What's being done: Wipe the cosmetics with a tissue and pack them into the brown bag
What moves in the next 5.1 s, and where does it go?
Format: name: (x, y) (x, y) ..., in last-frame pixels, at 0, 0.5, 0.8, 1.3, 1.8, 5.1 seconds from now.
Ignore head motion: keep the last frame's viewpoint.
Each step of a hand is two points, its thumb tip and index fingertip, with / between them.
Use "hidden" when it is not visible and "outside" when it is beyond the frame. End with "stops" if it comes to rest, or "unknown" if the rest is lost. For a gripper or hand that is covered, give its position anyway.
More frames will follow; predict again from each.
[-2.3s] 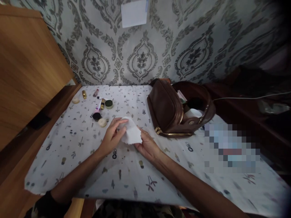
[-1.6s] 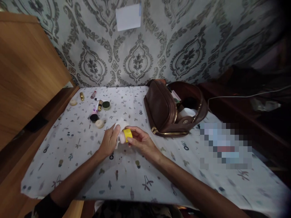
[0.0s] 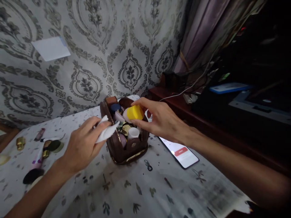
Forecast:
small jar with yellow lid: (133, 114) (132, 110) (132, 114) (132, 118) (129, 125) (126, 129)
shiny gold cosmetic bottle: (20, 144) (20, 144) (20, 144) (20, 144) (20, 144) (24, 154)
left hand: (106, 134)/(111, 124) (113, 120)/(124, 115) (113, 119)/(123, 115) (112, 120)/(122, 115) (110, 119)/(120, 115) outside/(11, 173)
right hand: (131, 119)/(131, 109) (131, 113)/(129, 108) (130, 119)/(131, 114) (129, 125)/(131, 119) (128, 127)/(129, 122) (71, 196)/(68, 174)

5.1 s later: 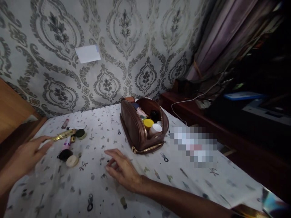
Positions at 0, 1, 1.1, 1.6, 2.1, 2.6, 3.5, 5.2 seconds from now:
white tissue: hidden (102, 189) (98, 189) (121, 175) (110, 173) (111, 184) (117, 172) hidden
shiny gold cosmetic bottle: (60, 136) (111, 182) (107, 182) (113, 160) (110, 162) (114, 179) (134, 166) (174, 96)
left hand: (54, 143)/(58, 147) (110, 153)/(116, 148) (108, 151)/(114, 149) (117, 165)/(113, 148) (113, 162)/(114, 154) (112, 162)/(114, 167) (117, 159)/(116, 153) (140, 107)/(144, 111)
right hand: (107, 169)/(102, 154) (108, 185)/(113, 186) (107, 187)/(112, 185) (116, 166)/(120, 162) (111, 171)/(112, 163) (116, 165)/(116, 164) (127, 168)/(123, 163) (169, 99)/(172, 96)

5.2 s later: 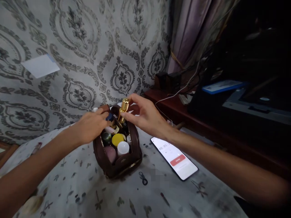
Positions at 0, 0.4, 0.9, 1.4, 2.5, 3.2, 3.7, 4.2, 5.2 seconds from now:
white tissue: hidden hidden hidden hidden (80, 173) (71, 186) (58, 190) outside hidden
shiny gold cosmetic bottle: (123, 110) (113, 118) (112, 116) (110, 106) hidden hidden hidden hidden hidden
right hand: (120, 114)/(124, 109) (115, 119)/(112, 118) (114, 118)/(111, 118) (111, 105)/(110, 104) (101, 115)/(100, 115) (104, 121)/(102, 123) (101, 119)/(104, 120) (106, 112)/(105, 111) outside

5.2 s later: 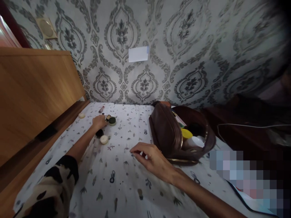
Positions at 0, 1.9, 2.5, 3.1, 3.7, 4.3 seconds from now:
white tissue: hidden hidden (131, 172) (133, 157) (142, 165) (139, 162)
white tube with black cap: (105, 116) hidden (128, 162) (135, 154) (141, 148) (152, 158)
left hand: (106, 122)/(104, 119) (148, 168)/(153, 162) (133, 133)/(131, 137) (127, 138)/(130, 144) (150, 160)/(144, 152) (143, 159)/(142, 159)
right hand: (134, 152)/(129, 154) (135, 163)/(133, 178) (134, 183)/(131, 174) (131, 180)/(133, 171) (144, 161)/(144, 164) (145, 168)/(144, 171)

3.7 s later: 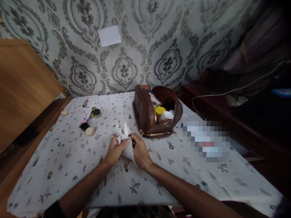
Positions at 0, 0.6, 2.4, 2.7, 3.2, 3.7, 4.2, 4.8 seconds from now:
white tissue: (125, 144) (122, 142) (93, 118) (75, 111) (82, 114) (117, 135) (124, 142) (102, 133)
white tube with black cap: (126, 131) (135, 136) hidden hidden hidden hidden hidden hidden
pink and white tube: (87, 117) (87, 117) (87, 117) (87, 117) (83, 119) (116, 127) (113, 137) (108, 150)
left hand: (130, 138)/(127, 134) (124, 139)/(125, 140) (94, 122)/(94, 112) (77, 113)/(78, 110) (84, 114)/(82, 115) (116, 140)/(119, 126) (123, 148)/(124, 133) (105, 131)/(105, 130)
right hand: (126, 141)/(126, 143) (125, 146)/(125, 148) (154, 92)/(161, 92) (132, 121)/(135, 126) (120, 140)/(121, 146) (118, 131)/(115, 126) (122, 131)/(108, 138) (108, 163)/(106, 156)

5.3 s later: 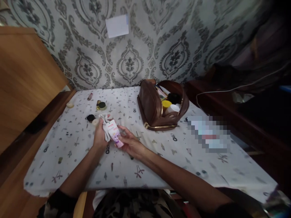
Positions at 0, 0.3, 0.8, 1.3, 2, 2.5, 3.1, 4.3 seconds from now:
white tissue: (105, 126) (109, 130) (111, 125) (124, 134) (114, 124) (113, 122) (114, 128) (120, 131)
pink and white tube: (114, 133) (114, 139) (110, 135) (120, 123) (115, 132) (115, 129) (120, 128) (116, 124)
left hand: (102, 116)/(110, 116) (106, 117)/(112, 118) (109, 121)/(112, 114) (124, 134)/(127, 121) (119, 127)/(121, 127) (114, 122)/(120, 129) (120, 129)/(121, 134) (122, 124)/(122, 127)
right hand: (118, 137)/(118, 126) (117, 133)/(116, 133) (115, 138)/(112, 137) (123, 129)/(122, 127) (119, 135)/(120, 124) (118, 133)/(121, 123) (127, 124)/(127, 122) (117, 139)/(121, 142)

